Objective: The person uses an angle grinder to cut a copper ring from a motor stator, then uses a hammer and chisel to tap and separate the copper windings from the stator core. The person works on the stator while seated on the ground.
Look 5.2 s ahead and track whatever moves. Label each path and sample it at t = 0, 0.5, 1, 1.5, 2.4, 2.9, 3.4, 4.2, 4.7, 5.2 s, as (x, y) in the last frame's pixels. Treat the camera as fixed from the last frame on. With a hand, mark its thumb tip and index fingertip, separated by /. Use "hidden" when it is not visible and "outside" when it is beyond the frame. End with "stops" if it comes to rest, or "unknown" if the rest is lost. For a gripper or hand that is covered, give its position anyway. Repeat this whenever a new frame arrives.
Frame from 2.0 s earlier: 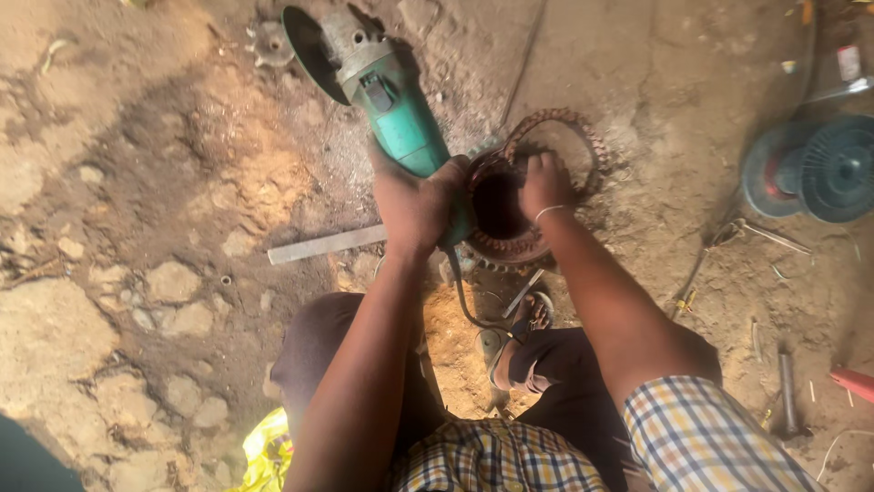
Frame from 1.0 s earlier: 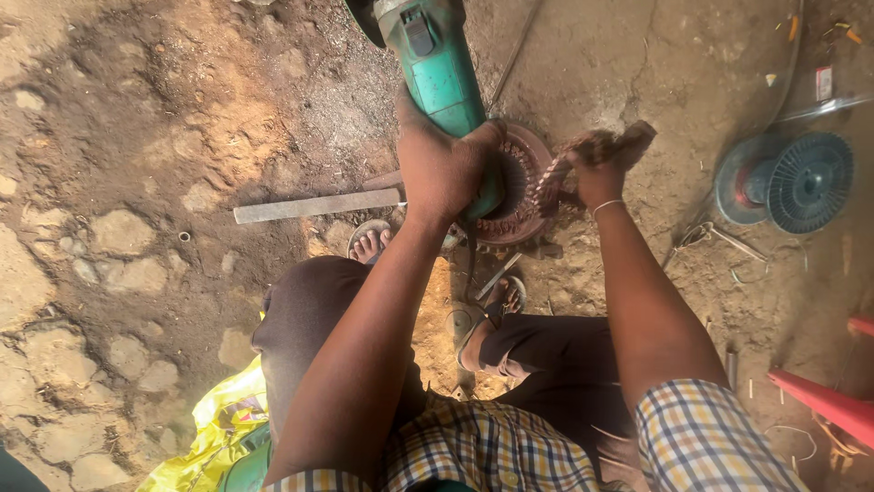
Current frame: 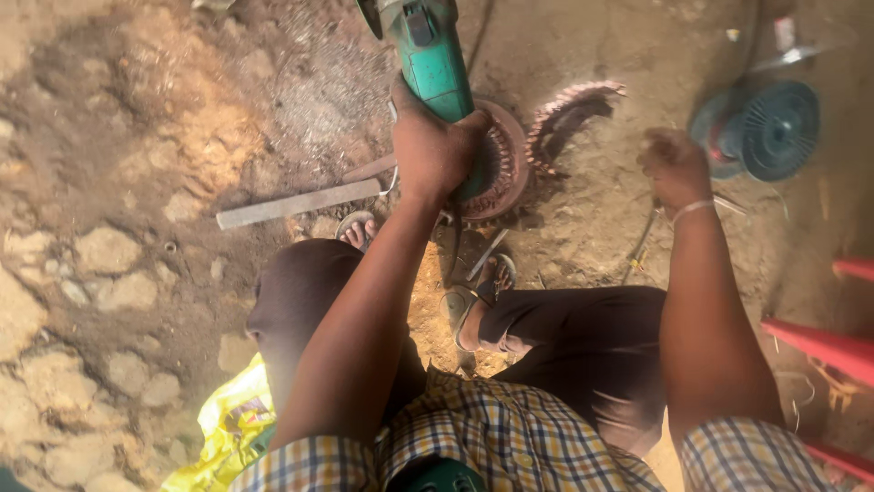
green angle grinder: (430, 57) (611, 118) (762, 318) (587, 336) (559, 320) (605, 337) (648, 317) stops
left hand: (477, 113)/(407, 69) (618, 214)/(620, 176) (398, 52)/(402, 21) (383, 262)/(382, 250) (388, 259)/(388, 247) unknown
right hand: (638, 139)/(642, 126) (613, 224)/(575, 189) (762, 300)/(782, 298) (553, 338)/(561, 340) (469, 424)/(473, 406) (585, 343)/(597, 334) (505, 352)/(510, 344) (527, 239)/(523, 220) (504, 263)/(499, 250) (503, 268)/(494, 257)

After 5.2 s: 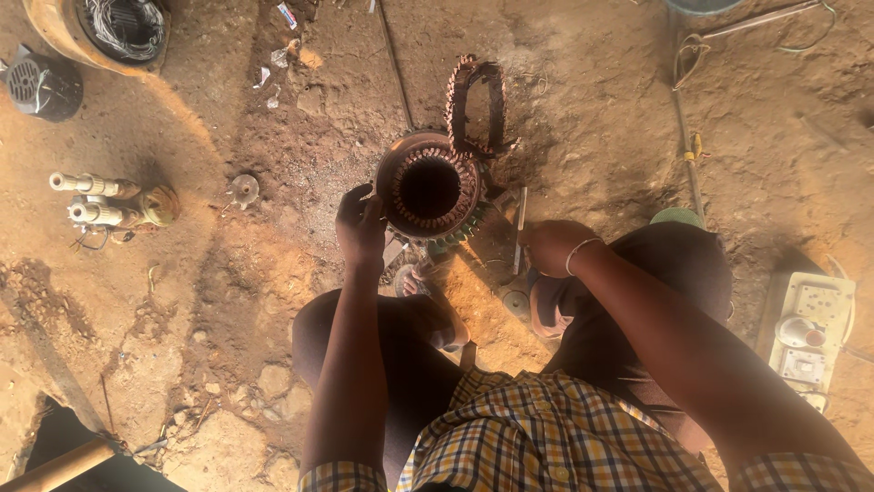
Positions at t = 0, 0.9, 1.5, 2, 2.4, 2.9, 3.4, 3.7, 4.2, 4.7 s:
copper winding ring: (478, 108) (478, 108) (471, 122) (412, 171) (421, 160) (412, 180) (436, 184) (436, 188) (452, 175) (435, 193)
left hand: (375, 199)/(371, 185) (454, 48)/(450, 31) (487, 96)/(478, 86) (388, 193)/(370, 190) (402, 125)/(388, 99) (462, 189)/(453, 175) (453, 164)/(447, 160) (453, 169)/(454, 155) (461, 158)/(486, 143) (486, 157)/(476, 162)
right hand: (534, 253)/(524, 248) (499, 291)/(485, 278) (485, 332)/(491, 323) (482, 308)/(472, 295) (476, 306)/(471, 298) (485, 299)/(480, 293) (488, 298)/(484, 295) (484, 309)/(482, 303) (483, 319)/(484, 311) (481, 321)/(477, 310)

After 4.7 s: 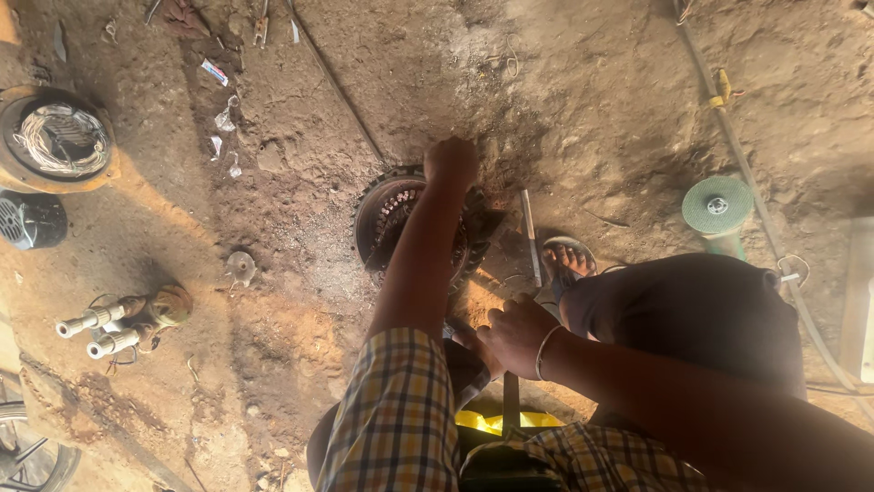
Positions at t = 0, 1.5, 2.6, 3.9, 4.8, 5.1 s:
copper winding ring: (421, 219) (435, 203) (420, 219) (444, 189) (340, 233) (407, 68)
left hand: (467, 157)/(458, 164) (443, 174)/(446, 167) (448, 155)/(441, 162) (460, 249)/(448, 244) (314, 240)/(310, 256) (367, 34)/(356, 45)
right hand: (507, 351)/(500, 336) (508, 353)/(503, 338) (510, 350)/(507, 337) (540, 283)/(534, 262) (515, 282)/(503, 270) (513, 292)/(511, 286)

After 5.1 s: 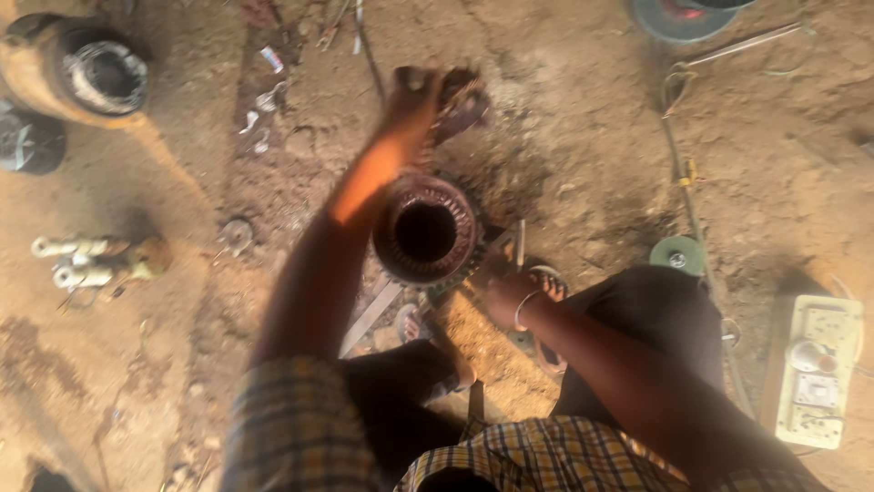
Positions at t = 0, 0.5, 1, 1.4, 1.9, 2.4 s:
copper winding ring: (448, 104) (537, 92) stops
left hand: (443, 60)/(424, 69) (431, 72)/(438, 92) (292, 300)/(284, 306) (420, 345)/(411, 337) (532, 351)/(522, 334) (519, 363)/(510, 345)
right hand: (498, 311)/(496, 307) (503, 329)/(492, 311) (419, 328)/(417, 322) (386, 358)/(387, 355) (700, 322)/(724, 312) (556, 360)/(565, 332)

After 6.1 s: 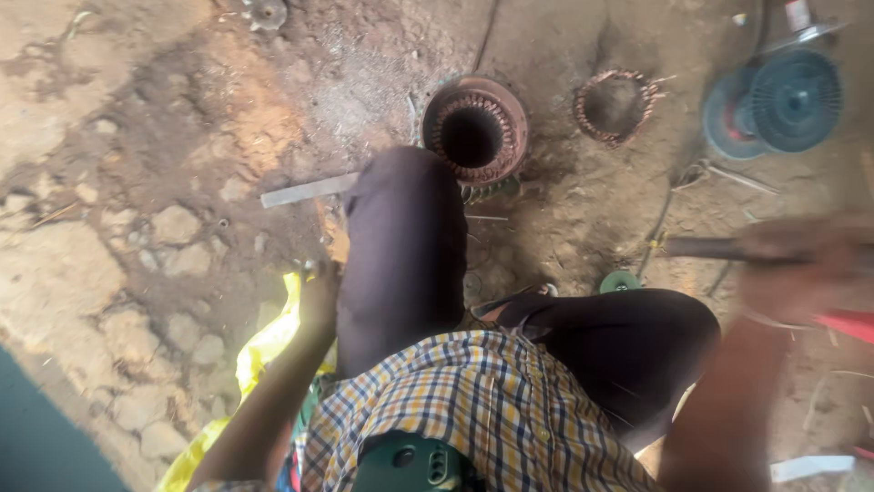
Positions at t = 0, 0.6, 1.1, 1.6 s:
hammer: (778, 250) (700, 184) (591, 179) (520, 137)
left hand: (333, 296)/(344, 273) (216, 203)/(211, 194) outside unknown
right hand: (854, 232)/(846, 235) (736, 144)/(715, 175) (570, 200)/(578, 199) (511, 155)/(511, 172)

